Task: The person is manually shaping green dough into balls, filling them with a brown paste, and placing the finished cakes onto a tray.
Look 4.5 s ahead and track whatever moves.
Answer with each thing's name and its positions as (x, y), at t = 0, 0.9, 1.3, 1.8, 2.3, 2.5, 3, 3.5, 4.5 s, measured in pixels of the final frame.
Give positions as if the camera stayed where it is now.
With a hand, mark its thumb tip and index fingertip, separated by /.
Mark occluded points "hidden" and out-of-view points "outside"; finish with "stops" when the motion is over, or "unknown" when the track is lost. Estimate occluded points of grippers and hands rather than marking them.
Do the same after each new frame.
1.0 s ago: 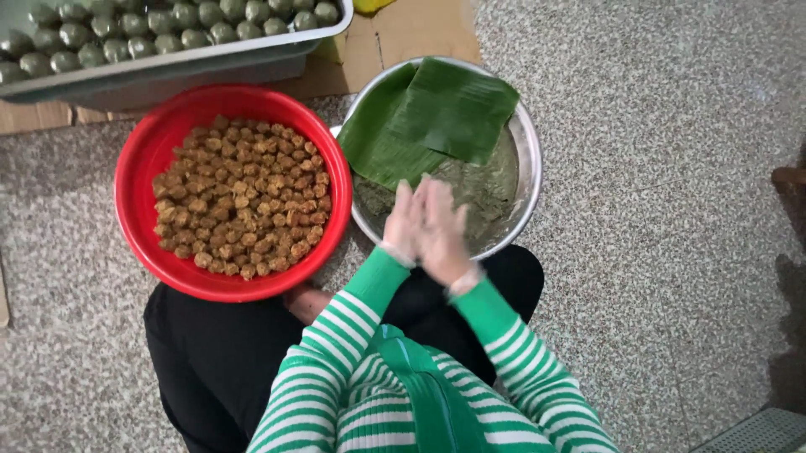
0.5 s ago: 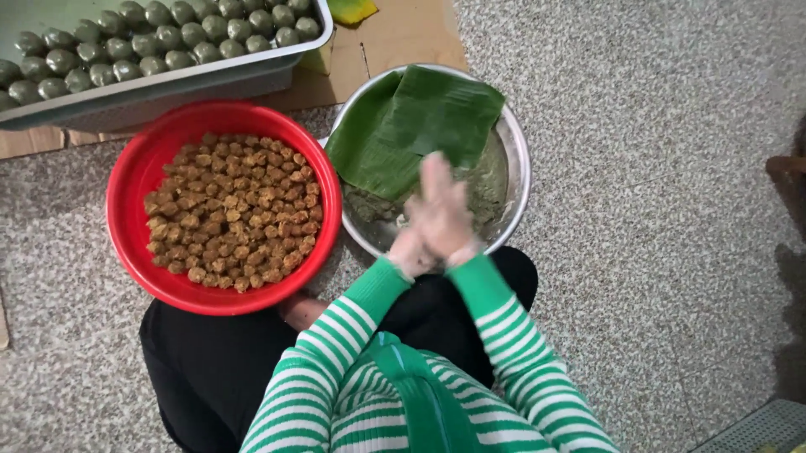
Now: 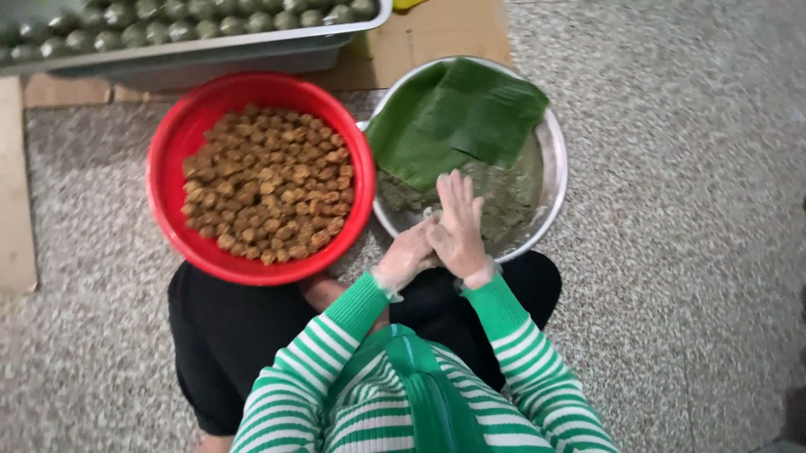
green dough piece: hidden (300, 251) (277, 244) (331, 249) (371, 269) (374, 267) (386, 271) (394, 272) (405, 277)
brown filling ball: hidden hidden hidden (332, 246) (373, 273) (376, 271) (388, 272) (394, 271) hidden
left hand: (445, 247)/(445, 224) (298, 249)/(303, 231) (271, 240)/(273, 229) (345, 261)/(335, 231) (374, 281)/(374, 250) (375, 273)/(377, 249) (383, 272)/(392, 247) (390, 289)/(392, 248) (413, 279)/(410, 256)
right hand: (424, 226)/(441, 180) (315, 250)/(311, 216) (316, 201)/(314, 203) (331, 256)/(333, 241) (365, 286)/(363, 257) (366, 284)/(365, 256) (388, 288)/(389, 245) (396, 285)/(394, 254) (405, 270)/(409, 258)

